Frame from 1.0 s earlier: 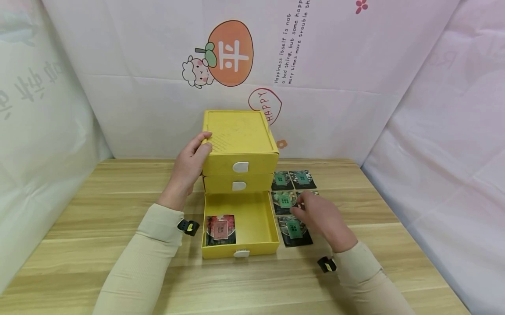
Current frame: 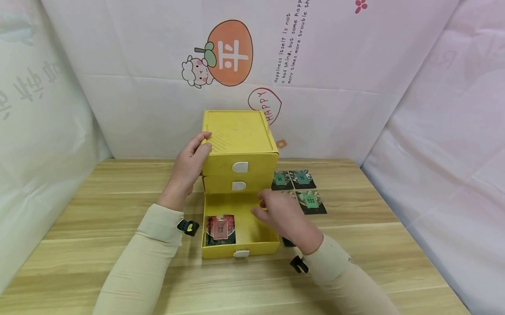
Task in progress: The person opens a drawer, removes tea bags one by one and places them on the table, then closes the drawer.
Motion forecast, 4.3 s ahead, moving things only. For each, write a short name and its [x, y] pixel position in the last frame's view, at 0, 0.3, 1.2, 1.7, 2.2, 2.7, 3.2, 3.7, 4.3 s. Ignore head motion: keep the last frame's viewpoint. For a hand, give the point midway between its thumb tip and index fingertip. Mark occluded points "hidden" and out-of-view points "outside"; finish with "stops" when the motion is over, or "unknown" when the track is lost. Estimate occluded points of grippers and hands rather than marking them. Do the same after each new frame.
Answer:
right hand: [261, 205] [253, 208] [240, 219] [239, 221] [235, 219] [233, 219] [234, 219] [233, 219] [231, 221]

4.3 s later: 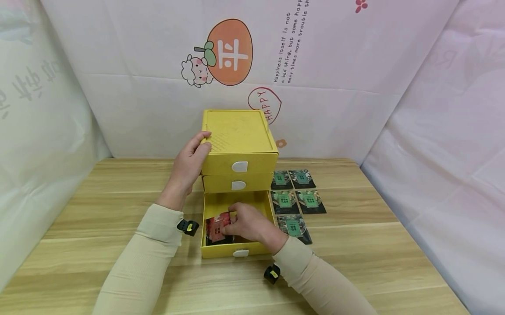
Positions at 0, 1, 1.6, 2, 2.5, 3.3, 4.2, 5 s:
red and black tea bag: [219, 228] [221, 223] [224, 220] [228, 217] [238, 211] [257, 201] [282, 192] [304, 192]
right hand: [230, 221] [231, 226] [237, 222] [242, 219] [251, 213] [266, 202] [293, 193] [313, 192]

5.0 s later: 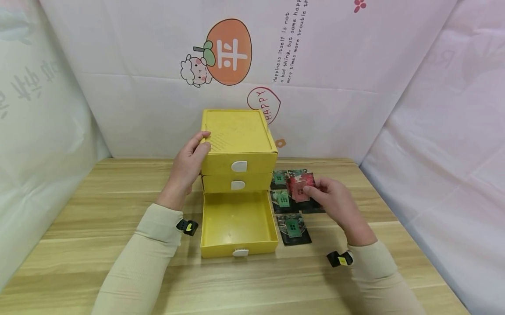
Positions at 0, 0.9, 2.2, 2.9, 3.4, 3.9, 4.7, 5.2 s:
red and black tea bag: [304, 192] [318, 210] [322, 225] stops
right hand: [312, 192] [324, 207] [334, 224] [335, 227] stops

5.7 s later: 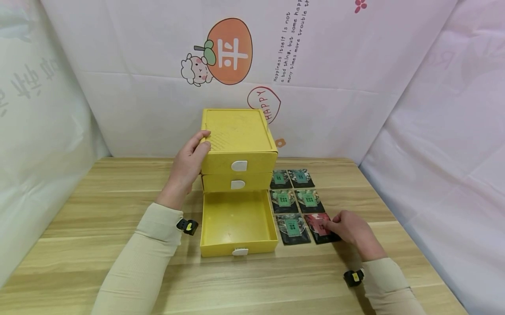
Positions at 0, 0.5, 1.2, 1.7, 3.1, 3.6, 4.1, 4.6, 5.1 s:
right hand: [336, 227] [331, 217] [318, 206] [306, 205] [249, 235] [240, 251] [240, 255] [243, 252] [250, 250]

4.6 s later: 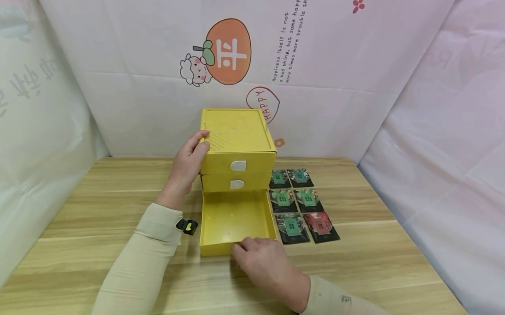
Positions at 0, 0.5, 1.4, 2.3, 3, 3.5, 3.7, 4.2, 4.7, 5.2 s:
yellow drawer with white handle: [238, 223] [238, 222] [237, 216] [237, 210] [236, 205] [235, 202] stops
right hand: [242, 251] [249, 249] [252, 237] [246, 223] [246, 211] [243, 205] [243, 204] [242, 202] stops

